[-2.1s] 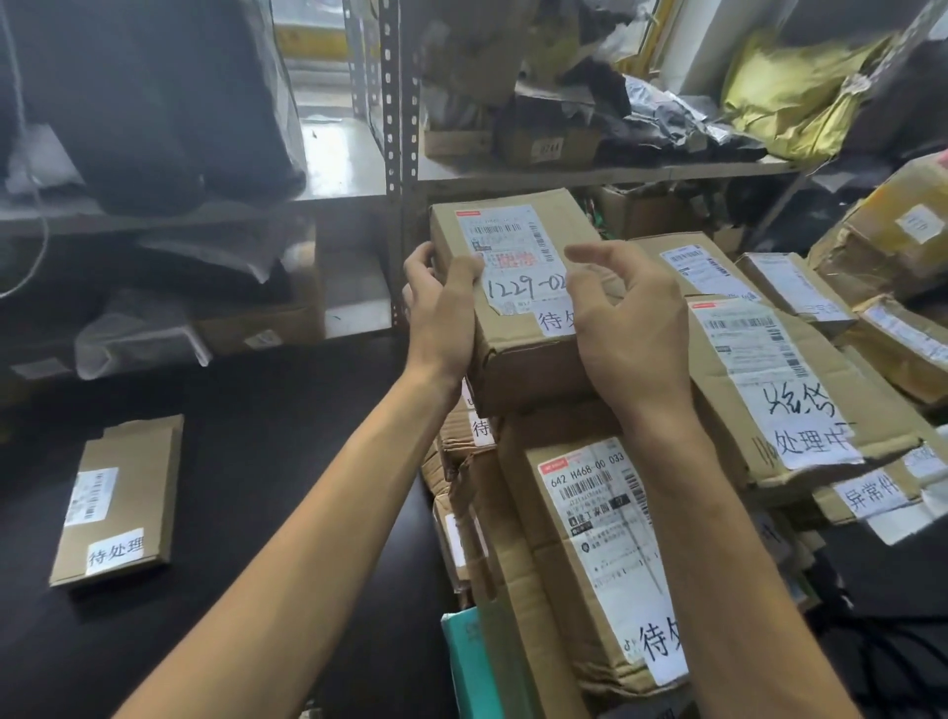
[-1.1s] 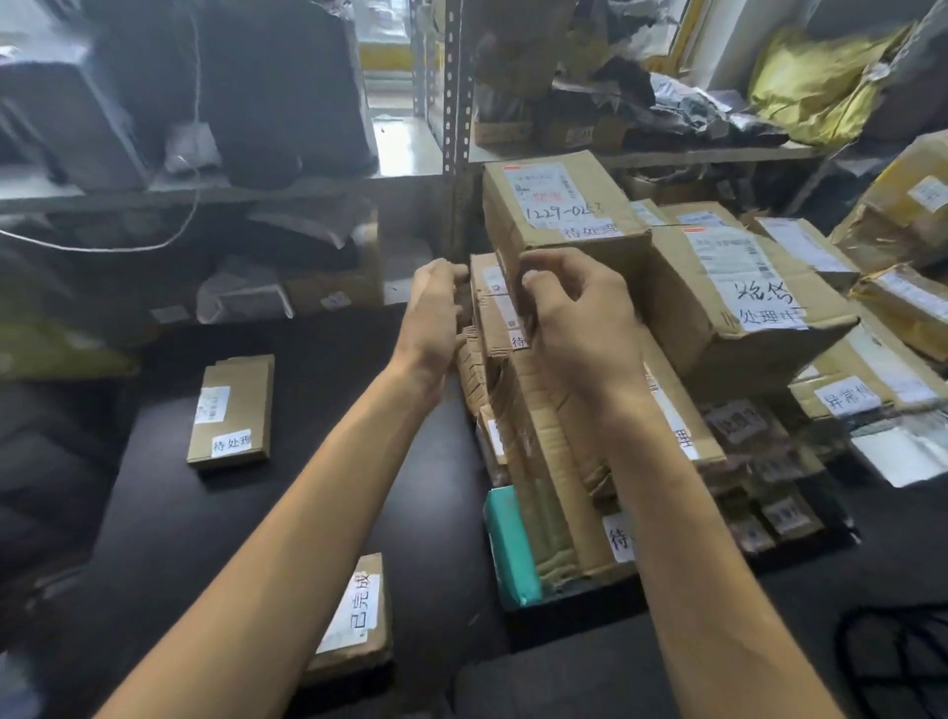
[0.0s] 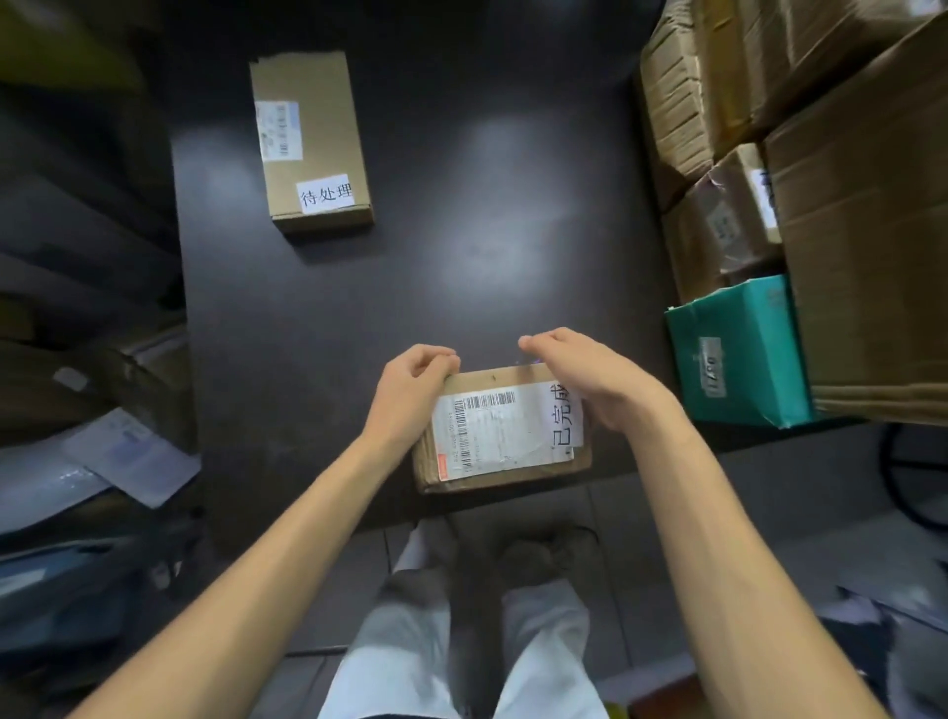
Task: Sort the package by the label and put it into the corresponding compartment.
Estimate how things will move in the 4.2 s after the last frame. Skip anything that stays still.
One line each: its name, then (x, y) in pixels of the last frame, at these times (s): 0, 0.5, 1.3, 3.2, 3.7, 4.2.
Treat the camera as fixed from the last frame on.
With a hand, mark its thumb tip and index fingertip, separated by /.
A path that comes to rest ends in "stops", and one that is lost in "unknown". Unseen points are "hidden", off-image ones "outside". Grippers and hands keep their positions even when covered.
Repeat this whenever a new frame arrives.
cardboard box labeled 已完成: (501, 428) (484, 401) (663, 256) outside outside outside
left hand: (452, 357)/(461, 359) (477, 311)/(480, 315) outside/(607, 21) unknown
right hand: (523, 336)/(525, 351) (520, 333)/(535, 315) (875, 275)/(741, 264) unknown

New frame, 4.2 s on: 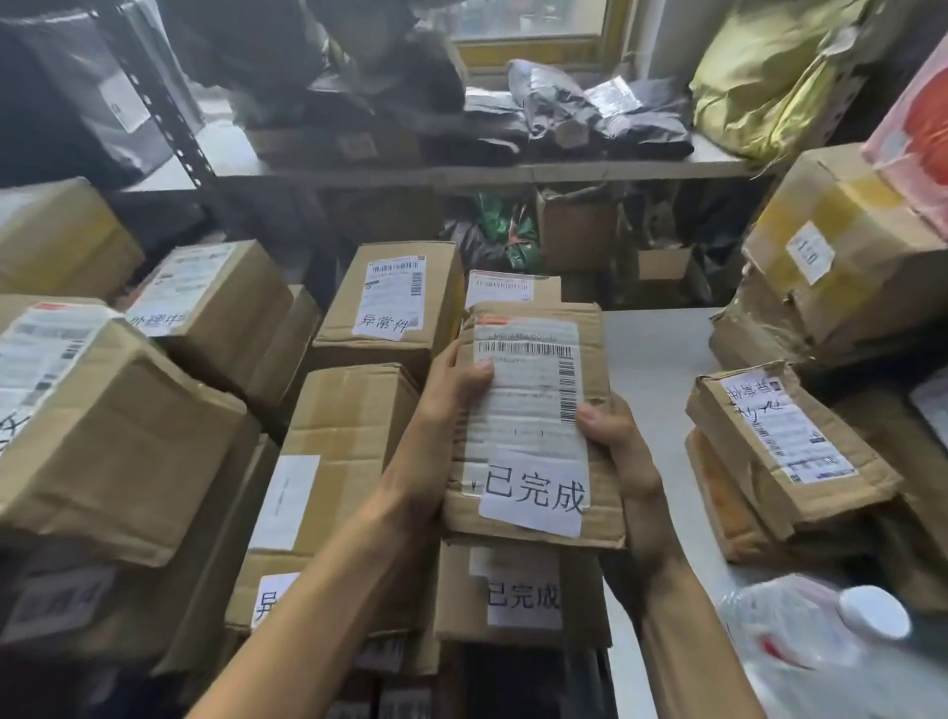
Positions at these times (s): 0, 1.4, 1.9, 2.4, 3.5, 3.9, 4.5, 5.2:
cardboard box labeled 已完成: (533, 426) (470, 497) (470, 497) hidden hidden hidden hidden hidden
flat cardboard box labeled 待处理: hidden hidden hidden hidden (26, 417) (2, 432) outside outside
left hand: (493, 369)/(500, 355) (356, 456)/(402, 427) unknown
right hand: (563, 411)/(553, 380) (423, 474)/(379, 449) unknown

